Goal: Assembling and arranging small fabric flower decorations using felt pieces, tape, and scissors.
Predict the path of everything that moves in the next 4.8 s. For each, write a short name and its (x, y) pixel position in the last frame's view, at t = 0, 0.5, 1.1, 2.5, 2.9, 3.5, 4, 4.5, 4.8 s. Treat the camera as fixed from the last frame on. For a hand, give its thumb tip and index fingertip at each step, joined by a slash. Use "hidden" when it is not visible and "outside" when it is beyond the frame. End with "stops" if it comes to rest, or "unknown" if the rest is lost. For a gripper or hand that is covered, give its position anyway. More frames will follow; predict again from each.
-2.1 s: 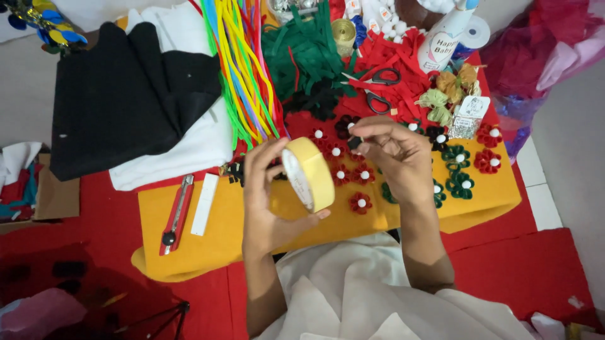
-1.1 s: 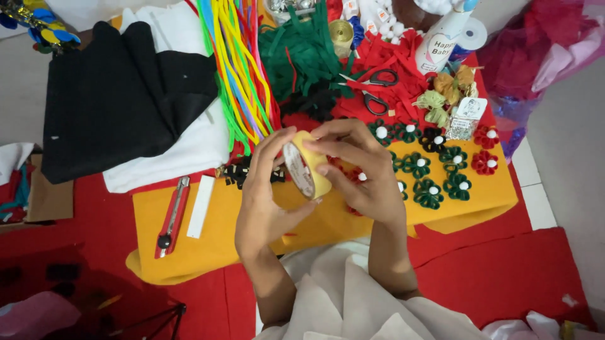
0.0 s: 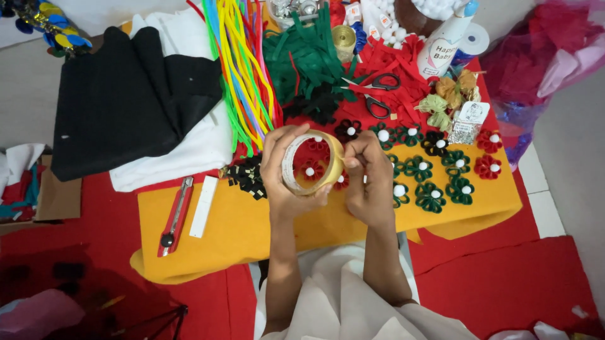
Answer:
roll of yellow tape: (313, 164) (293, 147) (351, 189) (345, 169) (312, 211) (318, 208) (311, 206) (317, 205) (327, 212)
black-handled scissors: (372, 91) (372, 91) (372, 91) (372, 91) (372, 91) (387, 80) (414, 63) (375, 166) (371, 162)
left hand: (336, 186)/(305, 129) (318, 160)/(272, 116) (343, 213)/(337, 143) (357, 208)/(330, 123) (322, 173)/(336, 168) (304, 171)/(316, 171) (305, 169)/(318, 172) (308, 159)/(331, 164) (311, 159)/(339, 166)
right hand: (353, 151)/(346, 162) (334, 178)/(331, 192) (364, 130)/(367, 135) (361, 164)/(347, 159) (385, 77)/(375, 79) (389, 102)/(396, 77) (414, 82)/(418, 66) (397, 212)/(390, 144) (391, 197)/(392, 146)

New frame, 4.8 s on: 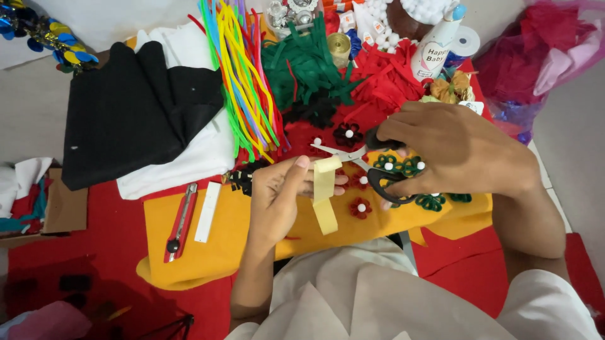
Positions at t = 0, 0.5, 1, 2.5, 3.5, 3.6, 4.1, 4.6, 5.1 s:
roll of yellow tape: (324, 209) (308, 213) (280, 219) (279, 232) (258, 220) stops
black-handled scissors: (366, 161) (364, 170) (375, 154) (364, 153) (376, 196) (374, 193) (337, 206) (332, 206) (334, 200)
small piece of yellow tape: hidden (323, 169) (339, 144) (331, 149) (332, 197) (331, 189) (322, 160) (319, 165) (322, 167)
left hand: (307, 158)/(335, 166) (311, 194)/(324, 189) (285, 216)/(293, 192) (262, 223)/(258, 243) (327, 194)/(327, 192) (325, 188)/(327, 186) (315, 157)/(316, 157) (302, 164)/(310, 159) (306, 167)/(311, 162)
right hand: (387, 194)/(387, 145) (383, 186)/(397, 164) (393, 175)/(393, 151) (378, 171)/(384, 159) (392, 212)/(393, 196) (389, 208)/(396, 196) (317, 253)/(337, 208) (314, 236)/(336, 217) (316, 221)/(338, 214)

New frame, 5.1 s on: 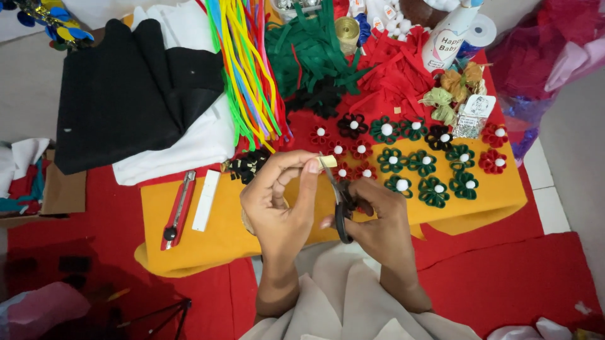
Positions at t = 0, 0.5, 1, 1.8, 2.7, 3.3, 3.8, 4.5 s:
black-handled scissors: (339, 196) (340, 194) (339, 199) (343, 186) (343, 187) (325, 208) (316, 217) (335, 194)
small piece of yellow tape: (328, 161) (324, 159) (273, 160) (294, 164) (278, 151) (275, 158) (264, 150) (326, 141)
small piece of yellow tape: hidden hidden (312, 162) (326, 144) (315, 134) (329, 163) (310, 142) (284, 113)
small piece of yellow tape: hidden hidden hidden hidden (334, 151) (300, 169) (287, 158) (284, 139)
left hand: (312, 161)/(317, 155) (297, 160)/(303, 160) (309, 154)/(279, 154) (318, 162)/(296, 159) (313, 166)/(280, 147) (307, 170)/(277, 153) (295, 180)/(264, 147) (303, 188)/(317, 141)
right hand: (319, 216)/(342, 209) (321, 213)/(344, 208) (333, 208)/(346, 200) (320, 200)/(347, 189) (323, 200)/(348, 197) (311, 233)/(323, 226) (316, 247)/(310, 233) (310, 213)/(324, 193)

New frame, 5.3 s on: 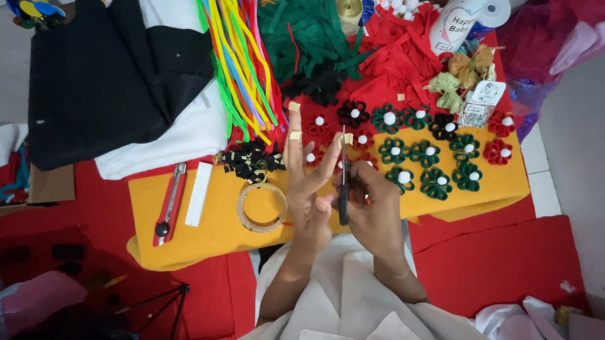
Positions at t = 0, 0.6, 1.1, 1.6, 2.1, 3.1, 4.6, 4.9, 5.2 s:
black-handled scissors: (343, 181) (346, 178) (328, 192) (318, 218) (374, 90) (376, 68) stops
small piece of yellow tape: (337, 139) (329, 141) (281, 123) (275, 125) (207, 124) (147, 120) (242, 153) stops
small piece of yellow tape: (294, 107) (300, 108) (333, 126) (333, 137) (224, 111) (193, 105) (295, 142) (298, 144) (302, 145)
small piece of yellow tape: (295, 136) (297, 136) (313, 150) (308, 158) (215, 137) (177, 138) (265, 161) (267, 161) (271, 161)
small piece of yellow tape: (348, 139) (348, 137) (308, 159) (302, 165) (213, 146) (174, 148) (259, 169) (261, 169) (264, 167)
left hand: (324, 205)/(341, 133) (301, 218)/(330, 138) (289, 202)/(283, 120) (289, 204)/(275, 124) (232, 166)/(208, 128) (197, 169)/(148, 124) (337, 188)/(245, 151) (336, 183)/(241, 148) (336, 181)/(246, 146)
right hand: (325, 192)/(336, 184) (321, 191)/(341, 187) (312, 219)/(327, 209) (349, 236)/(324, 248) (368, 116)/(379, 101) (328, 59)/(324, 55) (348, 173)/(355, 170) (340, 169)/(354, 157) (339, 167)/(348, 163)

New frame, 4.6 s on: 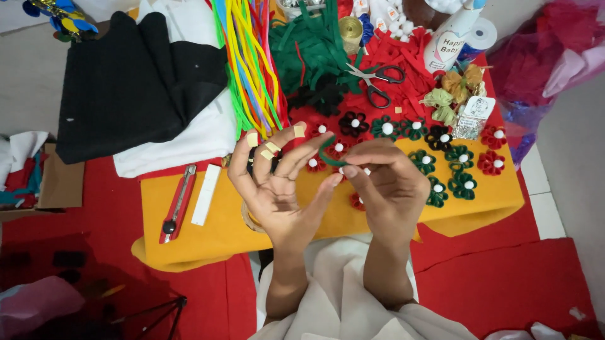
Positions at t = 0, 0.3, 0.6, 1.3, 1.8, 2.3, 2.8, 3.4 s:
green felt strip: (326, 154) (328, 158) (327, 159) (341, 166) (344, 165) (317, 153) (325, 150) (327, 157)
small piece of yellow tape: (252, 139) (251, 140) (254, 139) (306, 131) (292, 122) (250, 137) (265, 139) (277, 134)
small piece of yellow tape: (299, 131) (302, 135) (305, 137) (350, 146) (354, 148) (333, 160) hidden hidden
small piece of yellow tape: (272, 147) (274, 149) (278, 150) (327, 154) (315, 141) (272, 143) (293, 150) (299, 148)
small piece of yellow tape: (267, 154) (268, 156) (271, 155) (318, 158) (308, 146) (266, 148) (285, 152) (291, 149)
left hand: (335, 175)/(255, 136) (334, 172)/(252, 135) (335, 171)/(256, 135) (346, 172)/(305, 125) (348, 170)/(294, 118) (318, 156)/(253, 135) (325, 149)/(271, 133) (333, 160)/(284, 133)
right hand: (346, 165)/(352, 161) (339, 163)/(351, 151) (338, 160)/(346, 156) (353, 143)/(352, 133) (366, 145)/(360, 148) (339, 157)/(338, 159) (340, 144)/(339, 145) (341, 150)/(344, 148)

